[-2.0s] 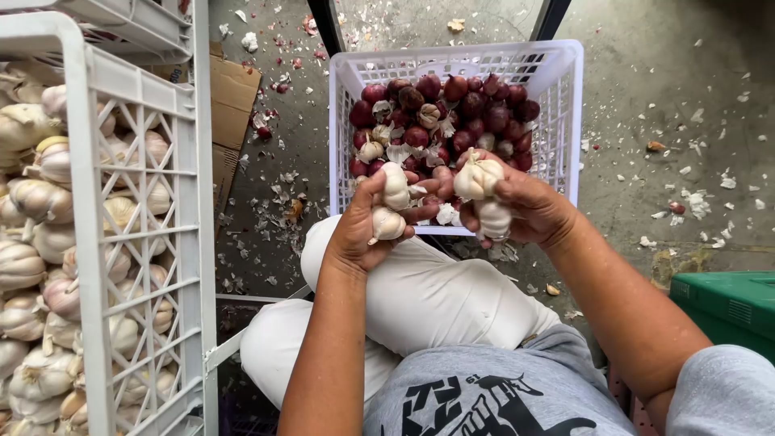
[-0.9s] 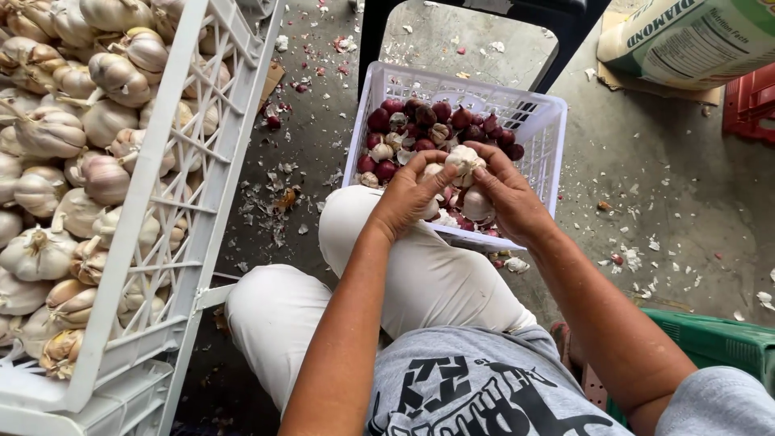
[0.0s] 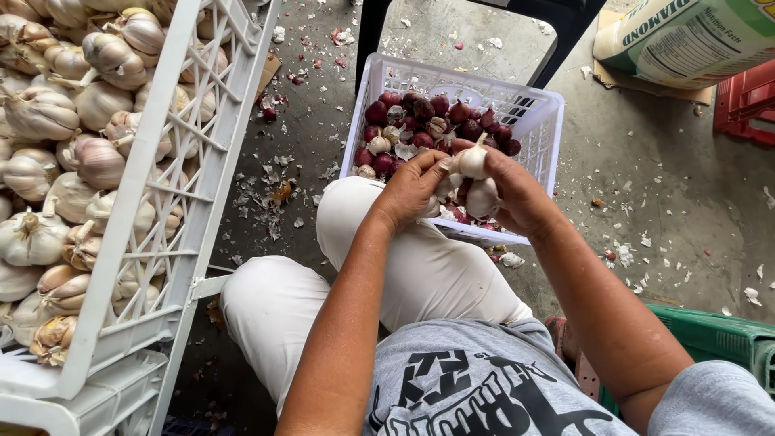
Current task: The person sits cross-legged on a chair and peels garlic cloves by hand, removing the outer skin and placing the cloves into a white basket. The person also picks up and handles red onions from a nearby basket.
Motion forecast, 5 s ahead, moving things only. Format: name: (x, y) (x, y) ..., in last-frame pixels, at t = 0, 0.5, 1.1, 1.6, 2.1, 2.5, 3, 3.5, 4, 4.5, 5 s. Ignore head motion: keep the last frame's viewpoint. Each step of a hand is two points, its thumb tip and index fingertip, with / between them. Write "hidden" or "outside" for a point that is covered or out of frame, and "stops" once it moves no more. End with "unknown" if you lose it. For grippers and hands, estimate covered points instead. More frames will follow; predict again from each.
white garlic bulb: (482, 197) (480, 193) (491, 187) (477, 186) (477, 190) (478, 194) (478, 198) (471, 208) (473, 179) (486, 161) (458, 162)
white garlic bulb: (471, 161) (471, 153) (487, 146) (463, 152) (447, 180) (457, 163) (454, 173) (453, 184) (438, 166) (431, 162) (427, 164)
white garlic bulb: hidden hidden (430, 173) (435, 180) (421, 169) (416, 169) (423, 175) (426, 174) (408, 161) (403, 157) (399, 161)
small white garlic bulb: (429, 206) (423, 201) (417, 196) (421, 198) (423, 198) (420, 195) (421, 200) (425, 198) (415, 190) (410, 189) (409, 191)
left hand: (450, 160)/(459, 165) (461, 163)/(461, 167) (425, 152)/(442, 152) (423, 138)/(451, 162) (419, 149)/(437, 172) (412, 151)/(439, 168) (422, 163)/(442, 171) (429, 163)/(453, 166) (404, 140)/(438, 144) (398, 136)/(434, 139) (395, 146)/(430, 140)
right hand: (484, 155)/(455, 146) (490, 147)/(465, 144) (510, 136)/(474, 148) (473, 148)/(465, 127) (445, 187)/(457, 177) (458, 172)/(461, 166) (472, 156)/(467, 155) (459, 174)/(460, 190) (492, 152)/(459, 156) (499, 130)/(467, 147) (470, 138)/(475, 157)

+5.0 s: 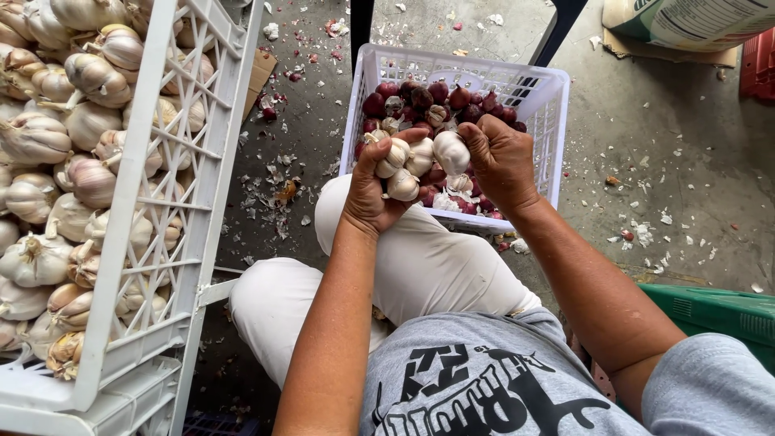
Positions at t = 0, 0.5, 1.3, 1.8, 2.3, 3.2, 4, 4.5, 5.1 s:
white garlic bulb: (452, 151) (455, 158) (459, 163) (462, 164) (462, 163) (460, 162) (454, 153) (465, 166) (425, 114)
white garlic bulb: (390, 155) (396, 153) (401, 156) (406, 160) (402, 157) (400, 151) (427, 157) (423, 159) (381, 139)
small white garlic bulb: (402, 185) (405, 184) (407, 187) (410, 192) (409, 190) (405, 188) (414, 192) (417, 188) (375, 183)
left hand: (384, 140)/(421, 131) (389, 134)/(428, 132) (402, 143)/(423, 137) (406, 146)/(434, 144) (399, 137)/(435, 143) (389, 124)/(435, 140) (421, 135)/(435, 144) (416, 124)/(438, 150) (391, 111)/(408, 129)
right hand: (463, 125)/(470, 144) (464, 141)/(447, 132) (478, 133)/(461, 145) (484, 125)/(455, 148) (474, 131)/(468, 141) (469, 129)/(458, 146) (440, 173)/(444, 133) (457, 158)/(456, 149) (426, 127)/(413, 91)

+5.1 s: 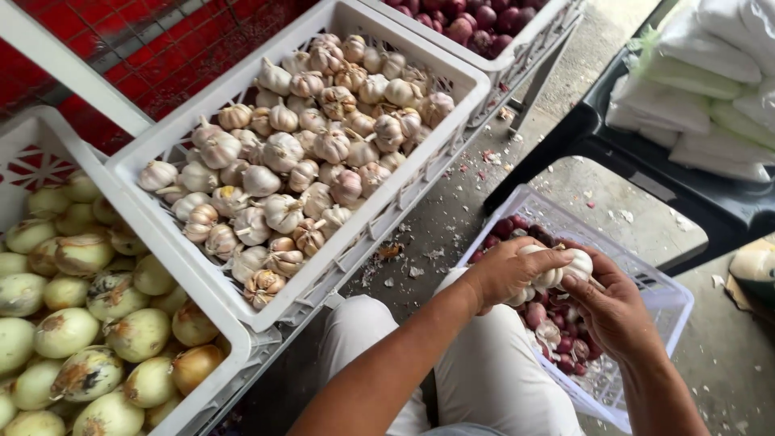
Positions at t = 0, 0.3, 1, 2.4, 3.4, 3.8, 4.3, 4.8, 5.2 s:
white garlic bulb: (575, 266) (515, 198) (398, 111) (368, 1) stops
white garlic bulb: hidden hidden hidden (353, 91) (416, 47) (394, 37) stops
white garlic bulb: (541, 266) (469, 203) (325, 121) hidden (349, 83) (370, 100) (436, 32) (450, 45) (423, 50)
small white garlic bulb: (518, 293) (452, 239) hidden (343, 126) (354, 131) (343, 123) (328, 112) (277, 67) (344, 88)
left hand: (568, 255)/(561, 270) (502, 191)/(502, 199) (349, 108)/(371, 111) (355, 78)/(371, 89) (367, 92)/(364, 96) (379, 123)/(375, 112) (312, 91)/(337, 96) (270, 70)/(271, 67) (338, 95)/(342, 87)
right hand: (573, 275)/(567, 245) (507, 220)/(503, 170) (391, 131)/(402, 94) (368, 119)/(345, 83) (412, 65)/(431, 37) (372, 140)/(352, 102) (436, 59)/(439, 20) (450, 69)/(462, 38) (426, 59)/(423, 25)

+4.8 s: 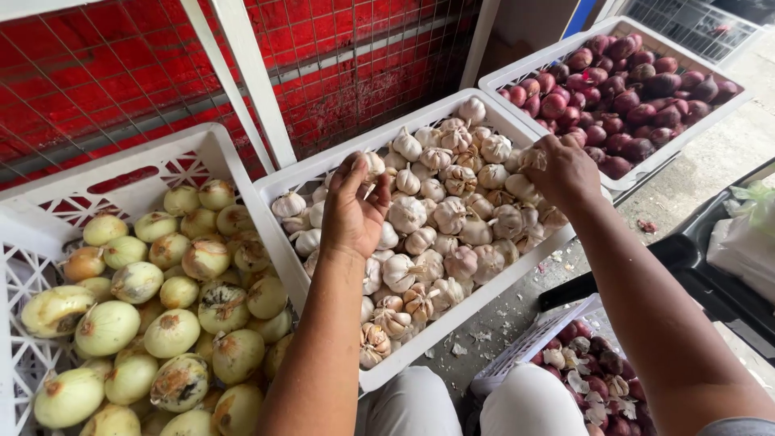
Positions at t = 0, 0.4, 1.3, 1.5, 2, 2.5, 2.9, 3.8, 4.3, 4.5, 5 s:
white garlic bulb: (532, 160) (514, 175) (514, 175) (514, 175) (514, 175) (514, 175) (514, 175) hidden hidden hidden hidden
small white garlic bulb: (369, 166) (432, 200) (464, 261) (471, 276) (471, 276) (471, 276) (471, 276) hidden hidden hidden hidden
pinkish red onion: hidden hidden hidden hidden outside outside outside outside (596, 428) (619, 428) (614, 390)
left hand: (359, 162)/(360, 158) (422, 201)/(425, 189) (488, 280)/(484, 276) (477, 257)/(470, 262) (262, 157)/(301, 165) (378, 267)/(374, 262) (361, 261)/(355, 254) (562, 392)/(561, 380) (550, 385)/(549, 382) (552, 383)/(550, 380) (561, 386)/(558, 380)
right hand: (523, 174)/(539, 148) (508, 172)/(509, 140) (537, 190)/(546, 189) (533, 186)/(552, 190) (558, 170)/(565, 171) (542, 317)/(533, 302) (594, 382)/(583, 370) (584, 430)/(586, 422) (577, 431)/(588, 415) (624, 425)/(607, 421) outside

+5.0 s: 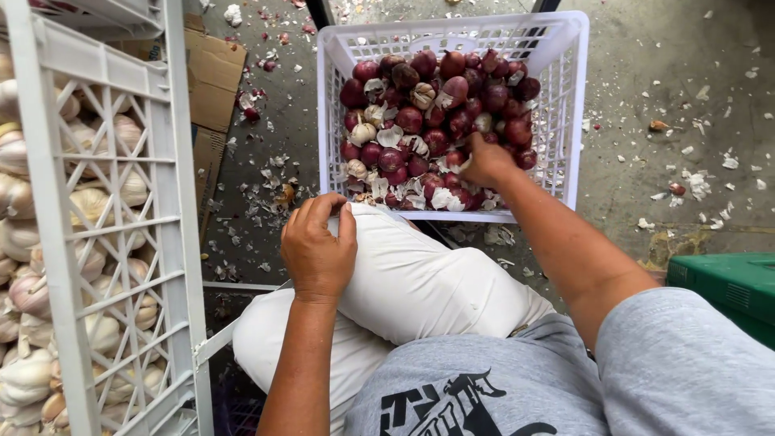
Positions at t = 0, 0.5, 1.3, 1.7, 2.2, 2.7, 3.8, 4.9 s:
white garlic bulb: hidden hidden hidden hidden (438, 200) (367, 164) (415, 179) (400, 185)
white garlic bulb with loose skin: hidden hidden hidden hidden hidden hidden (464, 138) (434, 162)
left hand: (346, 207)/(341, 203) (375, 193)/(364, 195) (380, 193)/(369, 194) (385, 187)/(371, 191) (425, 160)/(438, 152) (383, 141)/(369, 152) (415, 147)/(425, 152) (431, 177)/(427, 145)
right hand: (465, 179)/(476, 146) (490, 105)/(483, 97) (463, 144)/(470, 130) (472, 173)/(485, 150) (446, 184)/(441, 179) (499, 95)/(530, 61) (456, 138)/(457, 135) (424, 165)/(433, 160)

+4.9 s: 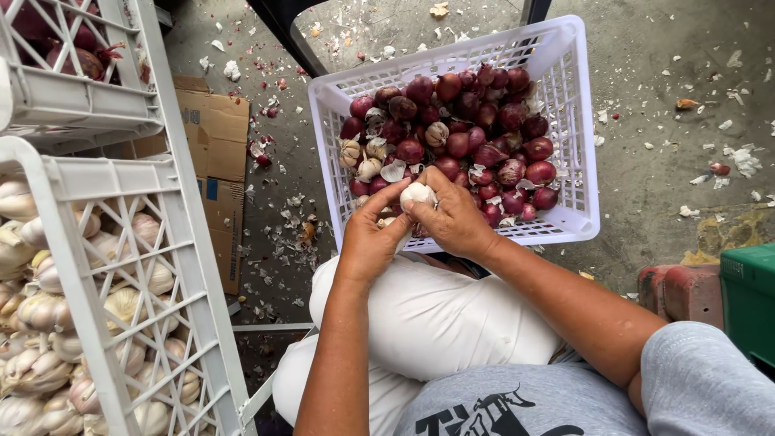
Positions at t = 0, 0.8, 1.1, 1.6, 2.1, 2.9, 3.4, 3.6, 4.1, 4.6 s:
white garlic bulb: (387, 225) (386, 222) (385, 219) (386, 226) (387, 234) (389, 247) (390, 249) (385, 246) hidden hidden
white garlic bulb with loose skin: (418, 197) (402, 201) (410, 197) (404, 197) (397, 204) (412, 211) (418, 219) (410, 222) (405, 209) (404, 216)
left hand: (416, 213)/(409, 182) (416, 210)/(403, 184) (419, 211)/(400, 187) (420, 219)/(409, 192) (411, 219)/(403, 207) (389, 202)/(414, 207) (398, 209)/(409, 212) (387, 200)/(400, 205) (410, 226)/(396, 198) (404, 225)/(392, 196)
right hand: (408, 203)/(417, 195) (408, 184)/(404, 188) (419, 170)/(409, 180) (419, 177)/(416, 176) (408, 194)/(408, 187) (425, 184)/(424, 196) (424, 191)/(420, 199) (422, 197)/(426, 211) (409, 206)/(404, 185) (415, 212)/(402, 197)

